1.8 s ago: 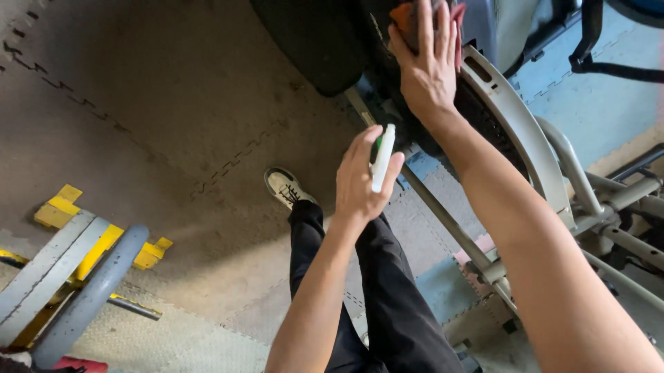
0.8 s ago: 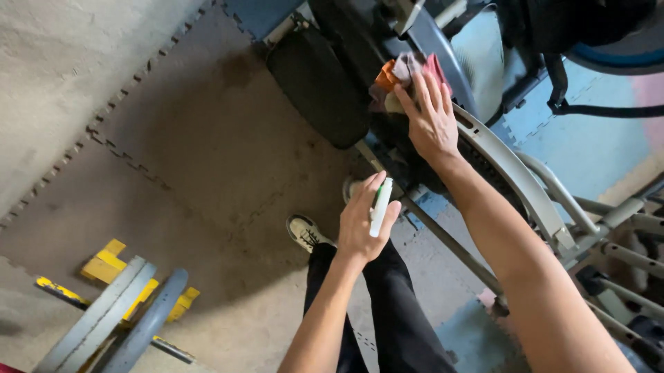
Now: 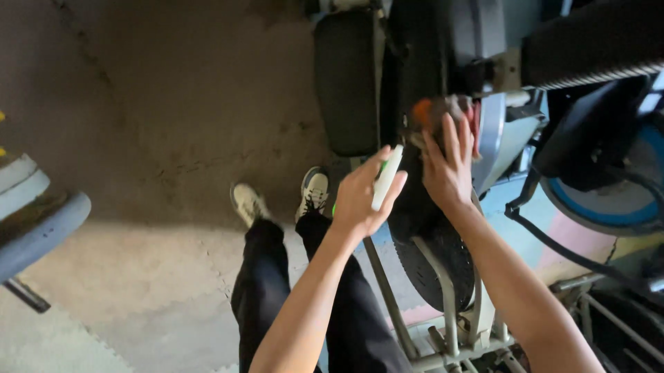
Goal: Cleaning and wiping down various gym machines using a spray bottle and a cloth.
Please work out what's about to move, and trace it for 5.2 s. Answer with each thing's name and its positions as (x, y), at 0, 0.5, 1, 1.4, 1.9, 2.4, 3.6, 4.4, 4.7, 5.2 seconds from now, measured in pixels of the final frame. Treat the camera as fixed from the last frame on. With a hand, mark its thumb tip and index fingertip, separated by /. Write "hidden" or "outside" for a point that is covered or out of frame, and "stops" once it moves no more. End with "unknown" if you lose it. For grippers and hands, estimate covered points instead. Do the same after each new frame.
green spray bottle with white nozzle: (384, 180) (398, 95) (377, 83) (369, 57) (337, 50) (332, 28) (338, 53) (335, 54) (323, 61) (335, 59)
orange, red and grey cloth: (444, 119) (440, 69) outside outside outside (346, 2) (342, 66) outside outside (422, 18)
black elliptical foot pedal: (345, 83) (345, 83) (345, 83) (345, 83) (345, 83) (333, 77) (340, 132) (348, 123) stops
left hand: (403, 174)/(389, 147) (416, 90)/(386, 63) (395, 80)/(374, 47) (386, 50)/(367, 22) (354, 42)/(336, 14) (350, 18)/outside (356, 41)/(343, 26) (353, 41)/(343, 32) (341, 48)/(333, 40) (349, 44)/(342, 46)
right hand: (428, 154)/(425, 131) (415, 105)/(422, 77) outside (426, 31)/outside (372, 2)/outside (336, 28)/(329, 5) (332, 97)/(328, 70) outside (391, 11)/(400, 2) (402, 27)/(406, 10)

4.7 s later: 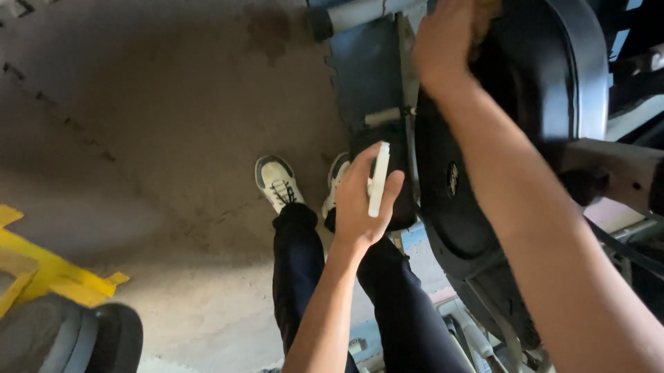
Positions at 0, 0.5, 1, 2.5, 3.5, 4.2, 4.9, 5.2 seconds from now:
green spray bottle with white nozzle: (378, 181) (388, 167) (377, 116) (363, 108) (373, 101) (383, 117) (385, 134) (390, 144)
orange, red and grey cloth: (479, 19) (471, 38) (436, 90) (339, 18) (371, 20) (416, 47) (422, 55) (368, 97)
left hand: (402, 172)/(384, 144) (409, 159)/(390, 137) (396, 104)/(378, 111) (380, 96)/(358, 80) (390, 88)/(370, 69) (400, 106)/(380, 82) (402, 129)/(385, 100) (409, 140)/(394, 114)
right hand: (431, 37)/(442, 21) (445, 53)/(448, 28) (403, 92)/(406, 65) (353, 42)/(346, 5) (370, 37)/(372, 25) (402, 69)/(419, 50) (412, 96)/(411, 76) (372, 112)/(371, 93)

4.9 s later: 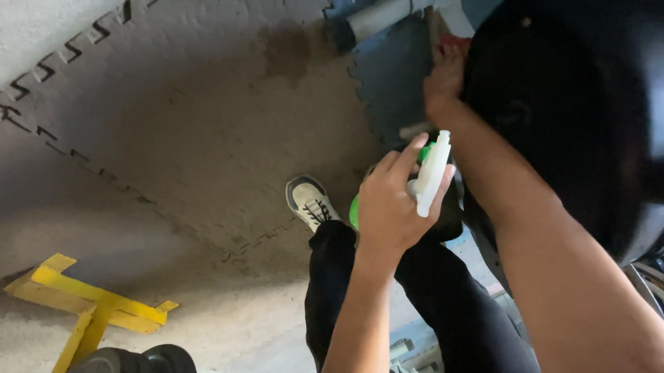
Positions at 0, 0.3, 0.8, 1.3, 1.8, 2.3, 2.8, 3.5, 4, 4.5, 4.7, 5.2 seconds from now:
green spray bottle with white nozzle: (428, 176) (437, 189) (475, 220) (444, 231) (440, 245) (444, 244) (440, 241) (451, 242) (448, 254) (482, 281) (467, 286) (487, 295)
orange, red and grey cloth: (452, 48) (395, 108) (471, 198) (486, 68) (537, 60) (501, 53) (533, 55) (498, 23) (566, 109) (566, 223) (557, 141) (543, 248)
left hand: (451, 170)/(425, 134) (461, 183)/(439, 151) (503, 222)/(463, 178) (469, 232)/(436, 195) (465, 249)/(430, 207) (471, 250)/(435, 203) (465, 245)/(432, 203) (477, 249)/(449, 207) (475, 257)/(448, 220) (509, 284)/(490, 250) (493, 289)/(474, 259) (510, 301)/(493, 272)
right hand: (444, 96)/(441, 73) (402, 125)/(399, 103) (483, 229)/(476, 200) (452, 100)/(470, 67) (492, 95)/(506, 62) (483, 97)/(495, 62) (502, 99)/(504, 50) (472, 74)/(462, 46) (532, 137)/(536, 102) (533, 237)/(546, 204) (524, 177)/(546, 145) (527, 269)/(529, 242)

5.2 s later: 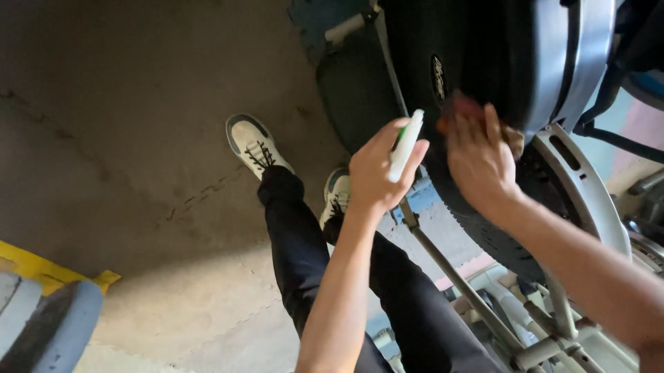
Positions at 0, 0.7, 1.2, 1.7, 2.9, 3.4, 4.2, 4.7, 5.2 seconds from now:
green spray bottle with white nozzle: (405, 147) (399, 156) (391, 145) (393, 151) (418, 184) (410, 184) (398, 180) (397, 163) (394, 149)
orange, red and grey cloth: (472, 119) (464, 8) (453, 21) (465, 149) (459, 115) (456, 56) (422, 99) (406, 67) (398, 48)
left hand: (425, 143)/(410, 123) (415, 151)/(381, 132) (411, 138)/(379, 119) (412, 144)/(384, 117) (437, 181)/(414, 153) (429, 179)/(405, 153) (416, 173)/(393, 150) (413, 155)/(390, 133) (412, 141)/(389, 121)
right hand: (460, 147)/(458, 117) (420, 44)/outside (445, 86)/(445, 51) (453, 185)/(448, 138) (438, 153)/(434, 116) (434, 89)/(431, 55) (419, 130)/(418, 98) (404, 89)/(400, 65) (409, 76)/(397, 50)

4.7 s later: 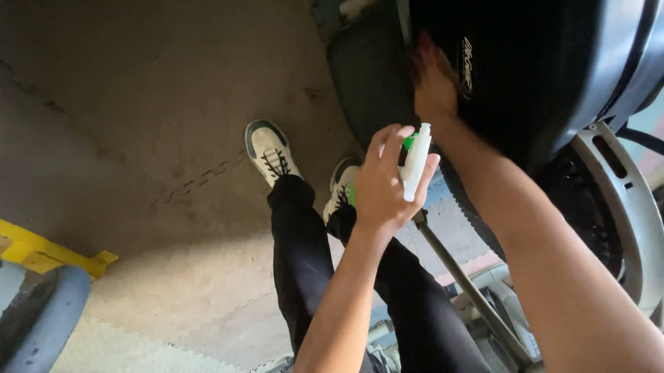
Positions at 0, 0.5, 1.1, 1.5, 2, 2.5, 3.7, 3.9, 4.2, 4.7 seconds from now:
green spray bottle with white nozzle: (415, 164) (414, 148) (423, 140) (429, 91) (415, 87) (399, 85) (398, 110) (399, 118) (406, 136) (400, 138)
orange, red and grey cloth: (427, 54) (421, 31) outside (462, 64) outside outside outside outside (417, 57) (431, 102)
left hand: (435, 156)/(410, 129) (435, 140)/(410, 115) (445, 132)/(418, 103) (457, 80)/(430, 72) (439, 71)/(400, 44) (425, 66)/(391, 44) (419, 94)/(394, 69) (419, 108)/(397, 83) (426, 124)/(403, 101) (419, 128)/(396, 103)
right hand: (423, 77)/(421, 50) (431, 64)/(419, 34) (438, 26)/outside (429, 98)/(435, 60) outside outside (416, 29)/(414, 6) (417, 38)/(410, 13) (432, 85)/(416, 63) (440, 124)/(436, 113)

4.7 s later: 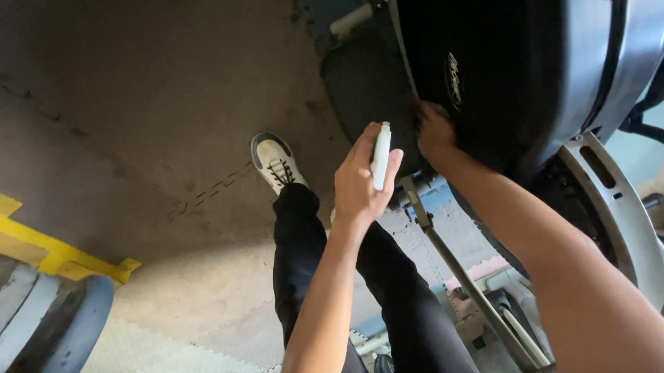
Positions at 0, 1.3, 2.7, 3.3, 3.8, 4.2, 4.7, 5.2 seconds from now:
green spray bottle with white nozzle: (380, 157) (347, 142) (372, 222) (353, 188) (345, 189) (347, 189) (343, 182) (342, 179)
orange, red and grey cloth: (425, 110) (344, 23) (383, 94) (358, 123) (369, 117) (349, 82) (345, 72) (345, 69)
left hand: (397, 149)/(375, 124) (362, 133)/(335, 118) (387, 219)/(360, 199) (365, 180)/(338, 160) (357, 181)/(330, 157) (359, 180)/(334, 158) (355, 172)/(334, 151) (353, 170)/(335, 151)
right hand: (435, 132)/(432, 120) (326, 36)/(333, 34) (391, 115)/(402, 92) (339, 140)/(340, 112) (362, 138)/(358, 110) (344, 111)/(341, 82) (336, 100)/(330, 73) (346, 98)/(328, 78)

